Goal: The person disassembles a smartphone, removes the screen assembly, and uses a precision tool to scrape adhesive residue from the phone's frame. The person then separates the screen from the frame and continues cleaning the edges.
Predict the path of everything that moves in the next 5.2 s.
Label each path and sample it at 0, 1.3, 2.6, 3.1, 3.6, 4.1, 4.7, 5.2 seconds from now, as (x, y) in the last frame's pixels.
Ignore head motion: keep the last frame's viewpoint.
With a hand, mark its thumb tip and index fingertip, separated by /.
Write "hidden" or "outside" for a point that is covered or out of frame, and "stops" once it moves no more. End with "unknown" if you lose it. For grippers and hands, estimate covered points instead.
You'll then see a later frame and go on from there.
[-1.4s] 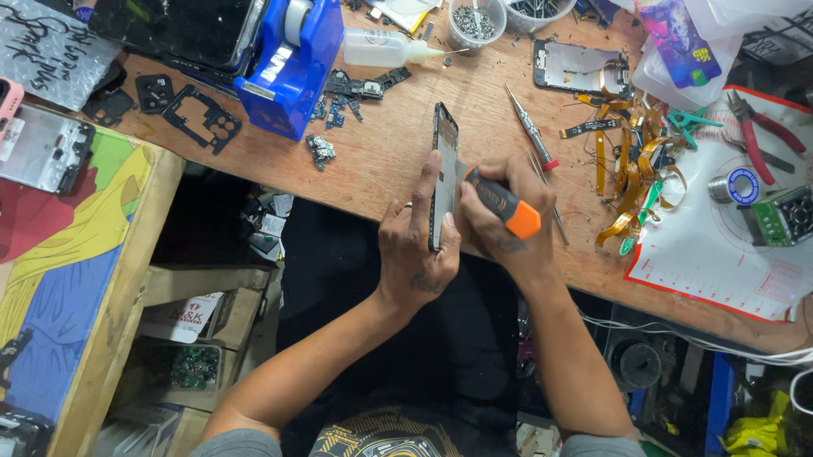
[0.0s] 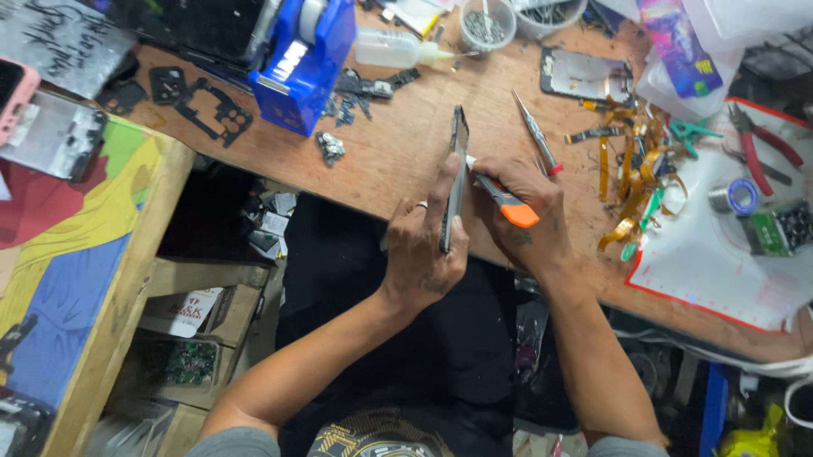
smartphone frame: (453, 178) (454, 173) (453, 171) (456, 176) (451, 175) (454, 174) (462, 194) (463, 198)
orange and black utility knife: (506, 199) (495, 215) (488, 199) (490, 185) (510, 183) (569, 163) (564, 138) (544, 153)
left hand: (453, 225)/(447, 154) (457, 222)/(449, 153) (454, 227)/(448, 151) (454, 223)/(451, 154) (450, 223)/(444, 146) (459, 220)/(444, 143) (450, 206)/(433, 144) (465, 187)/(445, 145)
right hand: (482, 183)/(479, 165) (481, 191)/(476, 170) (474, 175)/(471, 155) (471, 180)/(473, 155) (481, 161)/(483, 145) (499, 156)/(518, 146) (503, 138)/(512, 139) (492, 152)/(501, 138)

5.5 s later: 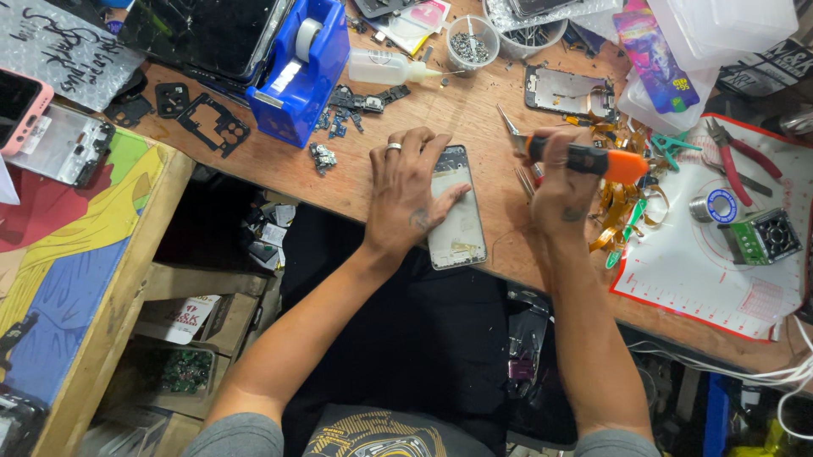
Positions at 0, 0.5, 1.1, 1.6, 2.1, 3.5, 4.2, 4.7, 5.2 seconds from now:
orange and black utility knife: (586, 159) (601, 119) (574, 159) stops
metal tweezers: (531, 199) (531, 199) (538, 202) (485, 203) (479, 201) hidden hidden hidden hidden
left hand: (467, 190)/(446, 133) (464, 190)/(444, 137) (466, 190)/(443, 146) (454, 178)/(440, 149) stops
right hand: (560, 136)/(540, 140) (573, 123)/(588, 145) (530, 205)/(546, 202) (478, 206)/(477, 183) (473, 201)/(472, 179) (471, 198)/(467, 175) (470, 195)/(467, 173) (467, 178)/(463, 162) (470, 190)/(467, 170)

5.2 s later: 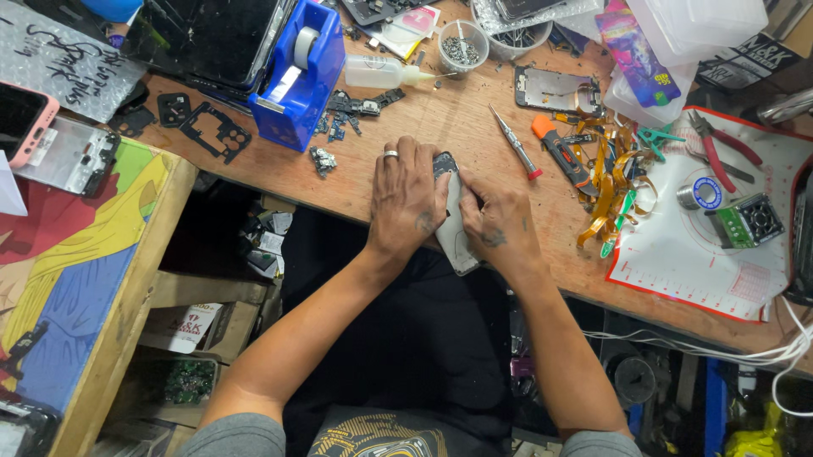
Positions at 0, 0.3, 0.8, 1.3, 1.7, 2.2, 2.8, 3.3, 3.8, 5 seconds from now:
metal tweezers: hidden hidden hidden (471, 186) (470, 192) (470, 183) (483, 169) (495, 158) (581, 92) (580, 109)
left hand: (448, 178)/(433, 151) (447, 178)/(431, 151) (445, 178)/(432, 153) (445, 176)/(431, 149) (443, 178)/(429, 150) (444, 177)/(429, 151) (442, 178)/(429, 152) (435, 170)/(425, 145) (429, 165)/(426, 147) (426, 158)/(426, 148)
right hand: (464, 189)/(461, 169) (464, 187)/(460, 168) (460, 180)/(454, 166) (464, 187)/(456, 166) (459, 185)/(456, 171) (461, 183)/(457, 166) (457, 175)/(452, 161) (485, 158)/(488, 152) (571, 93)/(573, 97) (571, 111)/(570, 114)

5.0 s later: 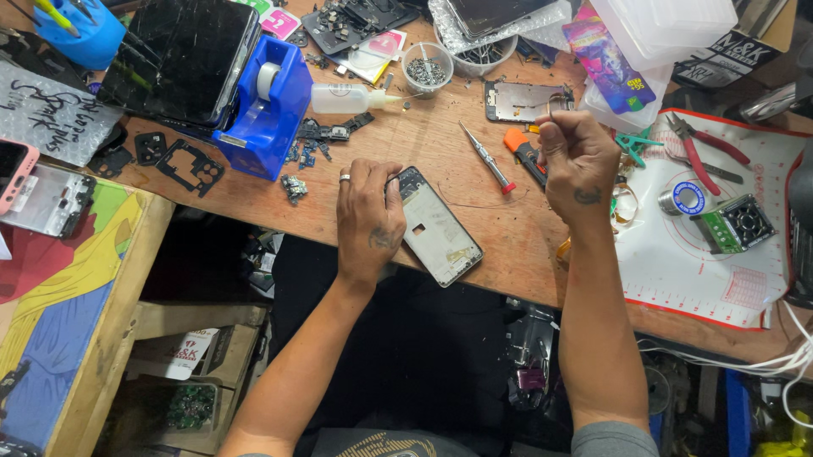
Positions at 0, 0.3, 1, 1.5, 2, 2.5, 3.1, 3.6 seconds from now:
metal tweezers: (551, 119) (545, 127) (524, 141) (520, 191) hidden hidden hidden hidden
left hand: (397, 181)/(398, 170) (395, 182)/(397, 170) (394, 184)/(396, 172) (391, 184)/(394, 169) (384, 185)/(390, 170) (378, 185)/(386, 169) (381, 184)/(390, 170) (392, 181)/(398, 170)
right hand: (541, 123)/(542, 125) (534, 126)/(536, 127) (510, 141)/(514, 135) (494, 206)/(503, 198) (504, 166)/(521, 157) (456, 194)/(466, 166) (468, 174)/(477, 156) (467, 173)/(475, 161)

